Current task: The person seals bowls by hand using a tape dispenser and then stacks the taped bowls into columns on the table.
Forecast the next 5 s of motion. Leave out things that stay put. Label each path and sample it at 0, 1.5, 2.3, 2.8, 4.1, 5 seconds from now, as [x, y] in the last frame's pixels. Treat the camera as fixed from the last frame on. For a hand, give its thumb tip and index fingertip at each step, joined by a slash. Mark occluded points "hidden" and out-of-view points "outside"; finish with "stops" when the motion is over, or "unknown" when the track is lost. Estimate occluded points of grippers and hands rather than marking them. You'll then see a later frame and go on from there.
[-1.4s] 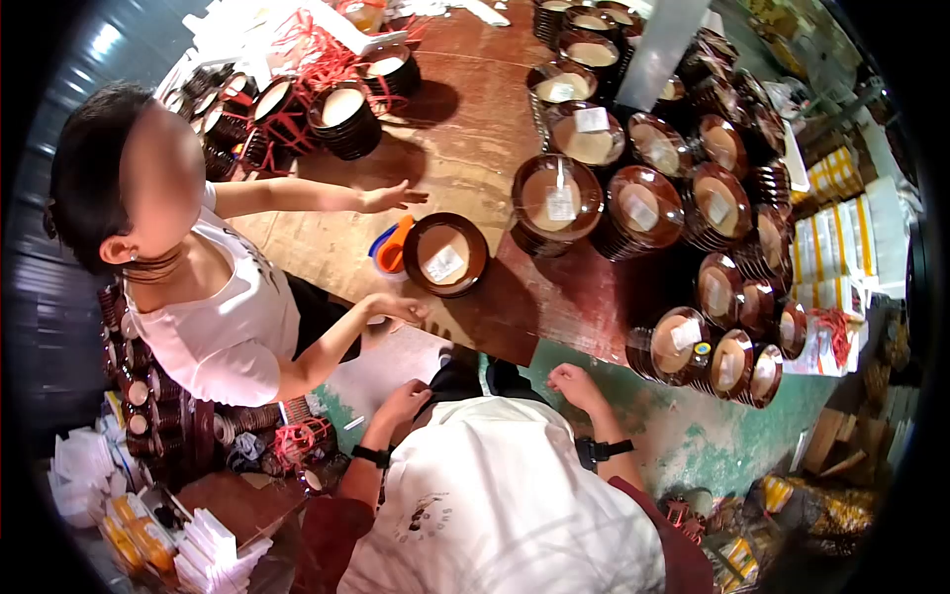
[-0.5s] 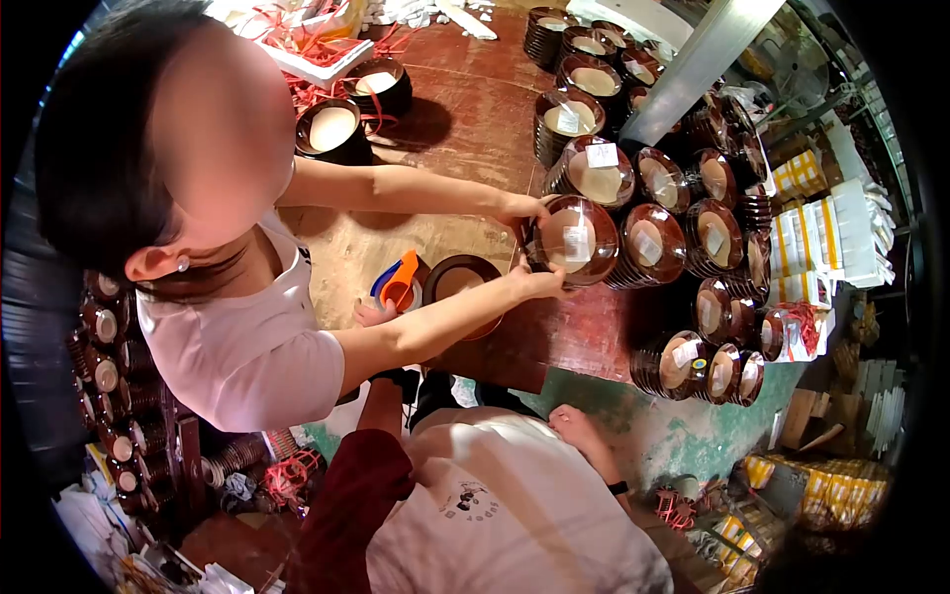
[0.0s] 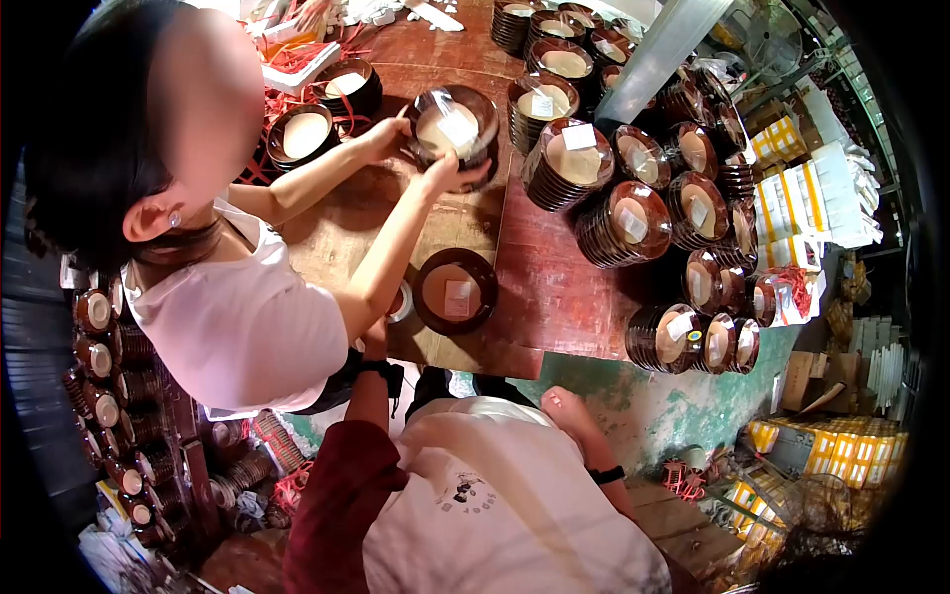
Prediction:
blue and orange tape dispenser: [398, 300] [559, 299] [593, 392] [575, 405] [548, 395] [527, 390]
left hand: [374, 302]/[363, 308] [505, 338]/[510, 327] [542, 356]/[551, 346] [535, 399]/[548, 383] [517, 376]/[514, 374] [474, 369]/[471, 373]
right hand: [547, 399]/[547, 401] [528, 313]/[512, 311] [576, 411]/[567, 375] [579, 424]/[568, 394] [579, 419]/[569, 393] [536, 419]/[552, 394]

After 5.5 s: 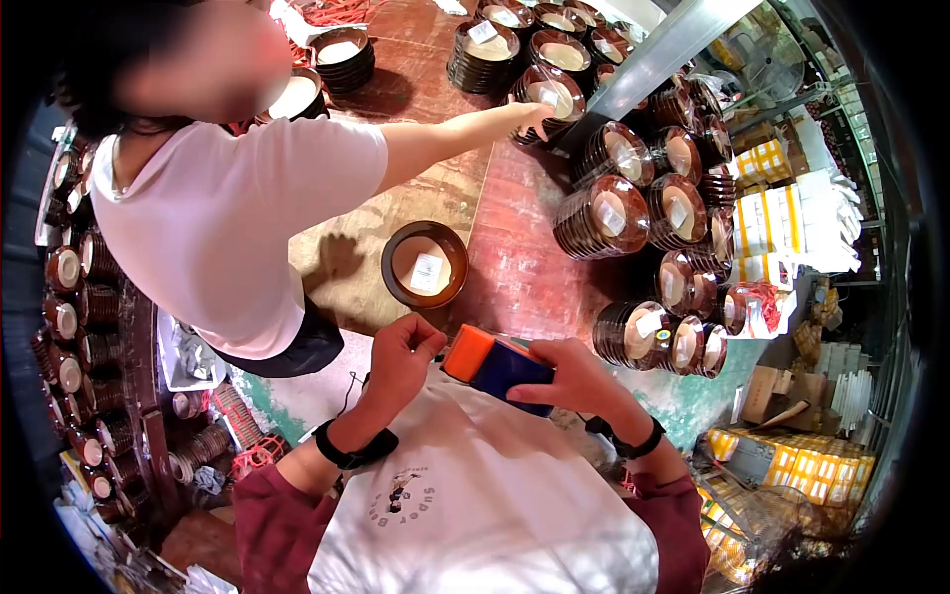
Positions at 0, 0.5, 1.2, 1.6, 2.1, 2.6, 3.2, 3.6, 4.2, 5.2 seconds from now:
blue and orange tape dispenser: [497, 367] [536, 369] [489, 310] [471, 344] [464, 372] [465, 386] [462, 380] [515, 327] [520, 340] [522, 361]
left hand: [440, 338]/[434, 342] [413, 316]/[406, 324] [290, 257]/[289, 264] [244, 257]/[242, 268] [250, 253]/[248, 266] [273, 269]/[271, 277] [259, 256]/[256, 266] [279, 239]/[275, 248] [287, 220]/[285, 230] [289, 261]/[285, 269]
right hand: [513, 397]/[538, 374] [547, 388]/[571, 375] [503, 308]/[506, 309] [490, 338]/[473, 344] [484, 385]/[476, 379] [484, 405]/[492, 398] [477, 411]/[501, 392] [533, 349]/[515, 351] [543, 360]/[520, 359] [535, 380]/[534, 365]

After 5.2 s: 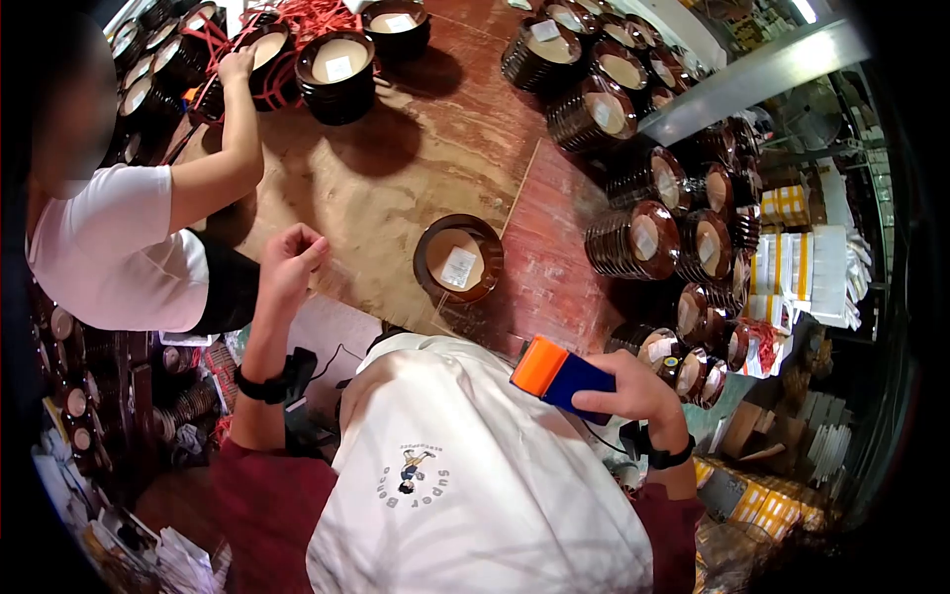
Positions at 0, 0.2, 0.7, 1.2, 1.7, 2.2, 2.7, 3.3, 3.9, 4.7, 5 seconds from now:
blue and orange tape dispenser: [563, 380] [549, 330] [410, 218] [415, 218] [464, 234] [499, 247] [508, 247] [505, 243] [506, 249] [460, 232] [482, 239]
left hand: [325, 239]/[320, 248] [336, 220]/[333, 228] [393, 238]/[389, 246] [422, 248]/[408, 250] [407, 252]/[403, 240] [419, 290]/[427, 257] [428, 262]/[462, 281] [418, 260]/[462, 258] [420, 261]/[455, 252] [413, 259]/[450, 253] [426, 277]/[453, 265]
right hand: [575, 402]/[571, 385] [553, 341]/[565, 342] [377, 207]/[431, 232] [386, 210]/[443, 233] [438, 219]/[487, 246] [491, 228]/[515, 261] [500, 233]/[523, 264] [498, 232]/[523, 264] [500, 238]/[527, 268] [445, 216]/[478, 246] [472, 225]/[500, 260]

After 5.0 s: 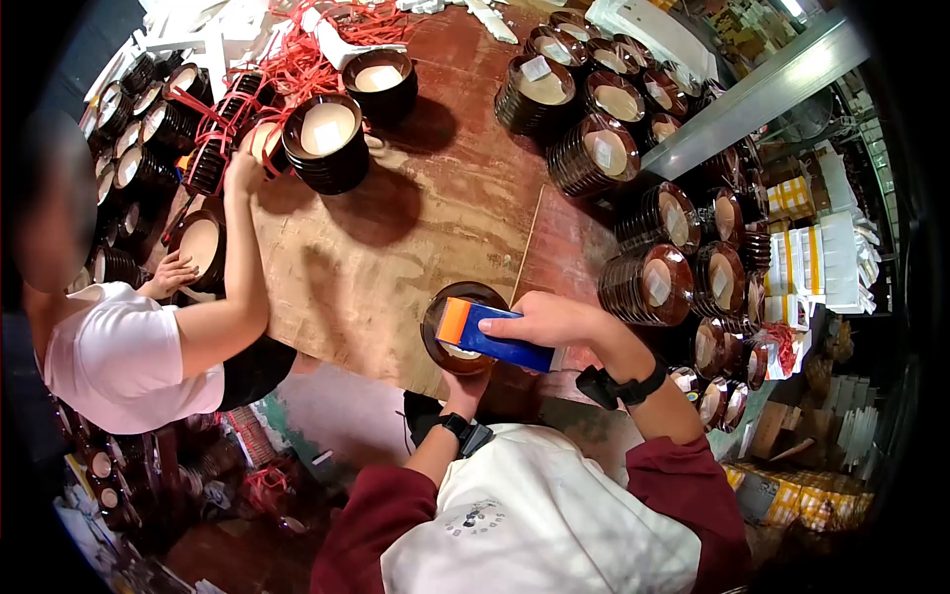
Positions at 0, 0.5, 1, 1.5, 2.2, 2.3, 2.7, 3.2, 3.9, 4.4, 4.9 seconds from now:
blue and orange tape dispenser: [494, 334] [469, 339] [411, 332] [415, 329] [424, 336] [425, 330] [425, 317] [430, 316] [434, 311] [548, 331] [545, 346]
stack of brown bowls with white label: [465, 330] [439, 321] [393, 306] stops
left hand: [441, 347]/[467, 332] [421, 338]/[444, 318] [381, 330]/[408, 310] [391, 355]/[398, 360] [330, 339]/[327, 326] [329, 320]/[331, 307] [361, 275]/[366, 260] [383, 355]/[364, 265] [387, 355]/[396, 267] [387, 355]/[395, 267] [434, 361]/[448, 288]
right hand: [483, 327]/[514, 348] [457, 335]/[494, 354] [394, 327]/[424, 338] [397, 324]/[432, 347] [407, 326]/[438, 343] [410, 314]/[439, 342] [414, 305]/[442, 327] [422, 309]/[446, 322] [426, 305]/[451, 320] [548, 334]/[558, 342] [544, 348]/[561, 349]

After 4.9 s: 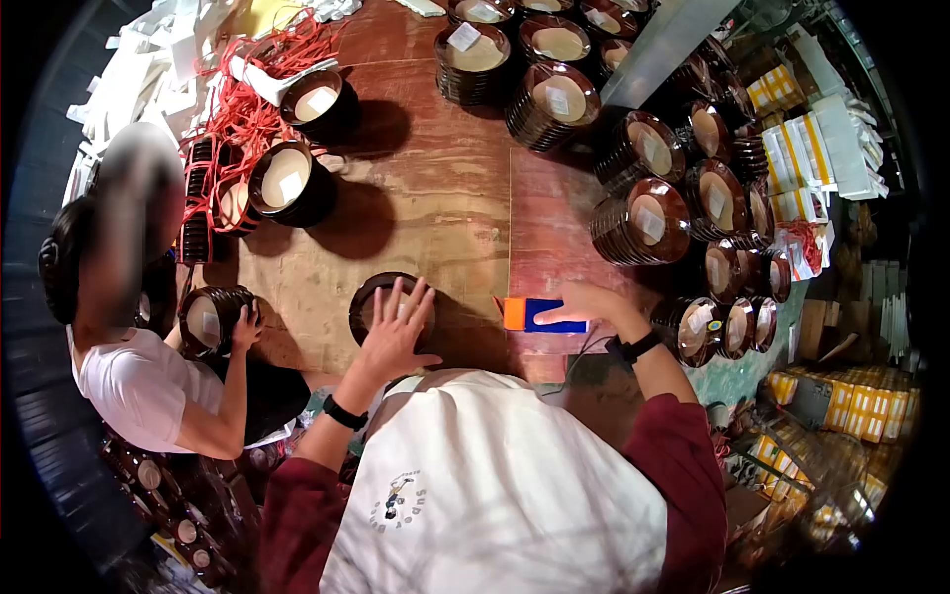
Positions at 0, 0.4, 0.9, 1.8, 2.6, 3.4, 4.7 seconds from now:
blue and orange tape dispenser: [543, 316] [524, 320] [558, 322] [487, 311] hidden [572, 366] [476, 365]
stack of brown bowls with white label: [390, 312] [390, 312] [390, 312] [390, 312] [390, 312] [392, 315] [398, 331]
left hand: [438, 360]/[430, 291] [446, 322]/[455, 285] [446, 319]/[466, 279] [447, 330]/[449, 280] [444, 323]/[448, 281] [440, 342]/[443, 321] [363, 340]/[387, 332]
right hand: [540, 320]/[561, 315] [516, 327]/[541, 317] [557, 329]/[570, 321] [478, 310]/[491, 302] [444, 302]/[459, 299] [575, 358]/[572, 368] [478, 365]/[484, 375]

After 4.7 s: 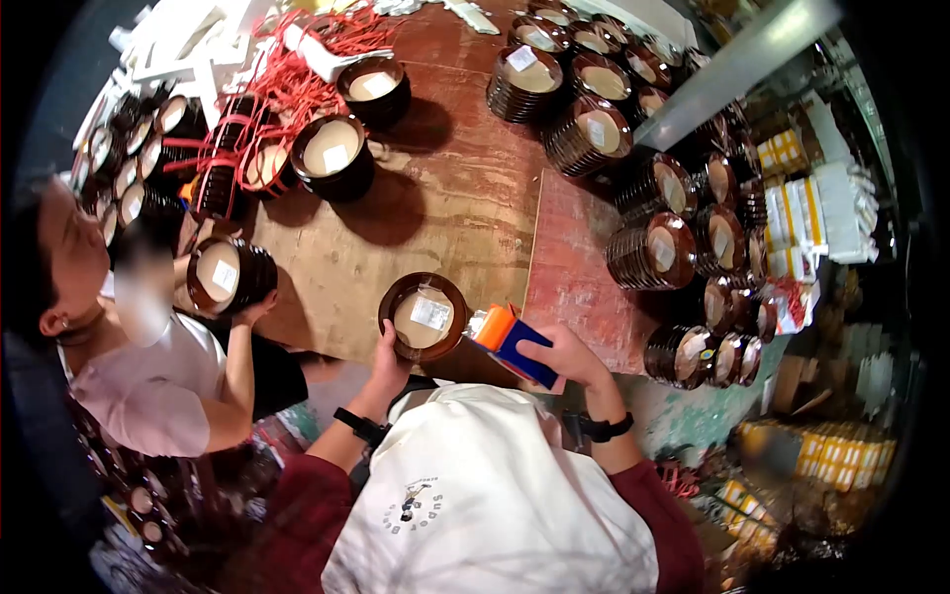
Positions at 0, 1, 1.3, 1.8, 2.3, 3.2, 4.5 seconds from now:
blue and orange tape dispenser: [515, 347] [446, 333] [411, 302] [465, 300] [441, 306] [417, 320] [523, 328]
left hand: [386, 320]/[408, 317] [402, 312]/[401, 320] [371, 291]/[369, 297] [335, 290]/[335, 298] [365, 297]/[368, 301] [382, 303]/[377, 313] [468, 358]/[465, 293]
right hand: [520, 346]/[519, 360] [444, 337]/[459, 337] [403, 299]/[432, 318] [448, 297]/[504, 306] [420, 304]/[484, 313] [398, 321]/[452, 329] [524, 332]/[533, 338]

